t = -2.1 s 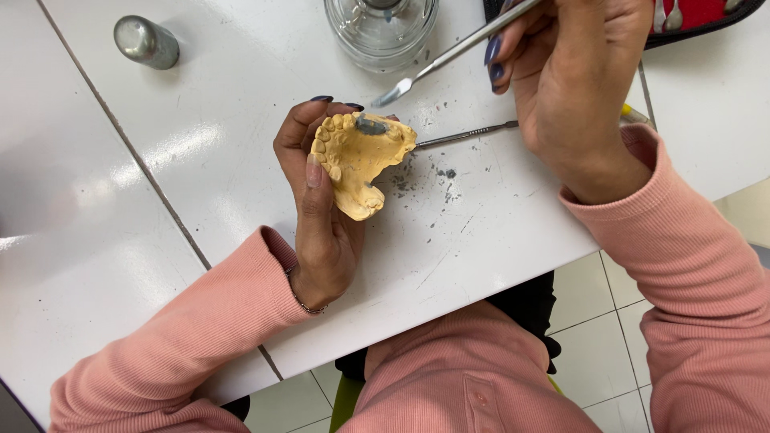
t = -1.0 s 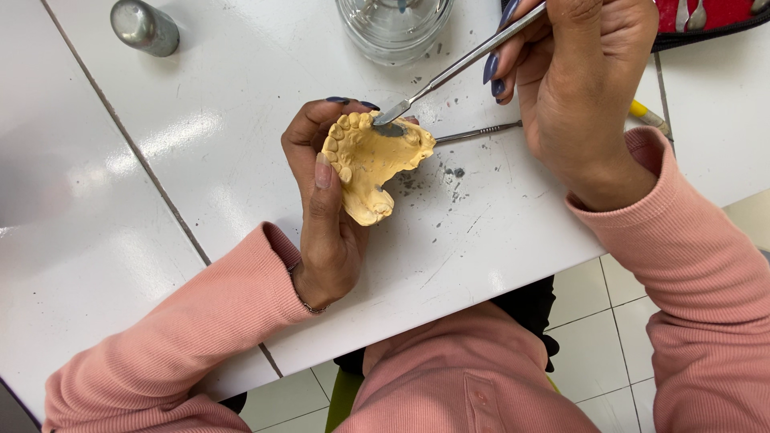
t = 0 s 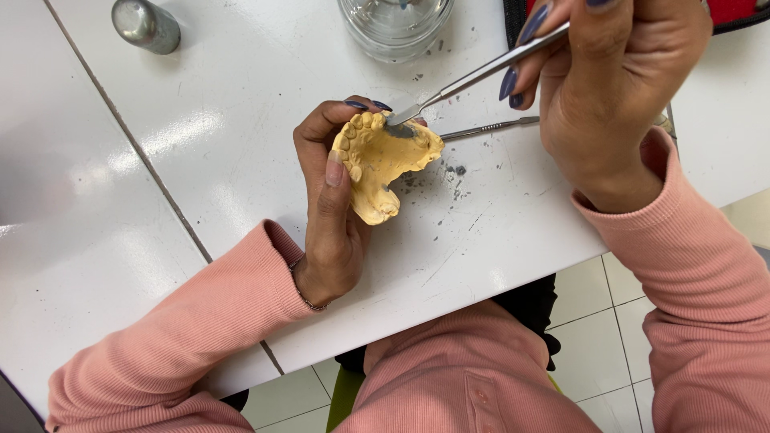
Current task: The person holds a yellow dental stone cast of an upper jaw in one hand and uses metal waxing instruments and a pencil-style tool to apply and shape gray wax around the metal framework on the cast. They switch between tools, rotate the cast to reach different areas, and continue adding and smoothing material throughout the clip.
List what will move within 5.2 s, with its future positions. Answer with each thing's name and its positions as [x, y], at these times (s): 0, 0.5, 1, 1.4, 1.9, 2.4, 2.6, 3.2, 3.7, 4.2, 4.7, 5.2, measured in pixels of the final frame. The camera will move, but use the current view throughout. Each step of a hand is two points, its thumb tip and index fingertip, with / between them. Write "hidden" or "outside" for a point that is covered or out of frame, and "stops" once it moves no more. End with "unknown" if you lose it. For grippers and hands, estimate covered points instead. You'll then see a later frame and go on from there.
yellow dental stone cast: [381, 161] [385, 162] [387, 160] [392, 163] [393, 168] [386, 162] [387, 164] [391, 167] [393, 167] [396, 189] [389, 207] [388, 204]
double-ended metal wax spatula: [553, 36] [586, 63] [586, 85] [595, 83] [600, 50] [606, 14] [597, 55] [579, 65] [617, 88] [649, 105] [488, 199] [485, 197]
left hand: [340, 162]/[349, 117] [346, 163]/[355, 118] [349, 162]/[359, 120] [351, 157]/[364, 119] [340, 144]/[375, 122] [334, 147]/[362, 114] [337, 149]/[368, 120] [340, 153]/[377, 122] [339, 150]/[385, 126] [344, 171]/[386, 137] [345, 183]/[375, 170] [359, 183]/[377, 165]
right hand: outside/[556, 11] [624, 45]/[581, 34] [604, 101]/[583, 56] [641, 102]/[607, 59] [612, 15]/[586, 13] [663, 17]/[638, 7] [650, 44]/[623, 25] [616, 69]/[595, 40] [667, 87]/[632, 59] [735, 86]/[663, 72] [460, 206]/[494, 189] [581, 134]/[614, 90]

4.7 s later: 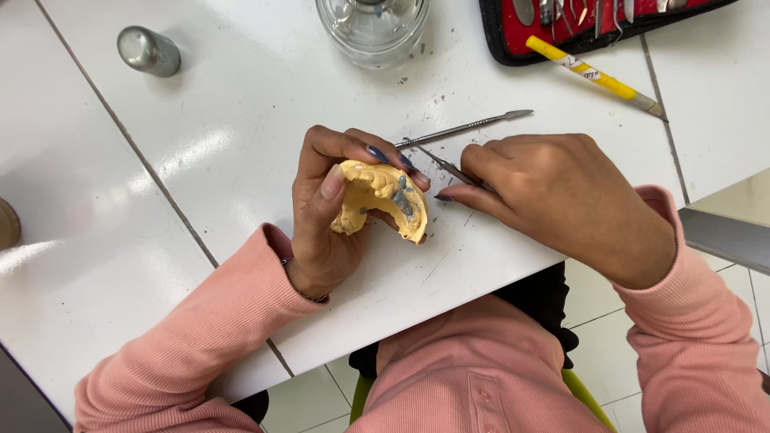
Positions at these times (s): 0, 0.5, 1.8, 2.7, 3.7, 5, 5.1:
yellow dental stone cast: [379, 197] [378, 194] [394, 215] [398, 216] [397, 216] [394, 185] [389, 182]
yellow-handled craft knife: [594, 76] [594, 76] [549, 294] [540, 290] [538, 285] [455, 10] outside
left hand: [333, 175]/[365, 163] [347, 175]/[366, 159] [376, 207]/[389, 183] [371, 214]/[390, 184] [376, 216]/[388, 184] [340, 166]/[374, 150] [330, 160]/[367, 148]
right hand: [453, 196]/[486, 176] [568, 114]/[594, 67] [476, 266]/[502, 246] [477, 264]/[493, 252] [476, 260]/[494, 248] unknown

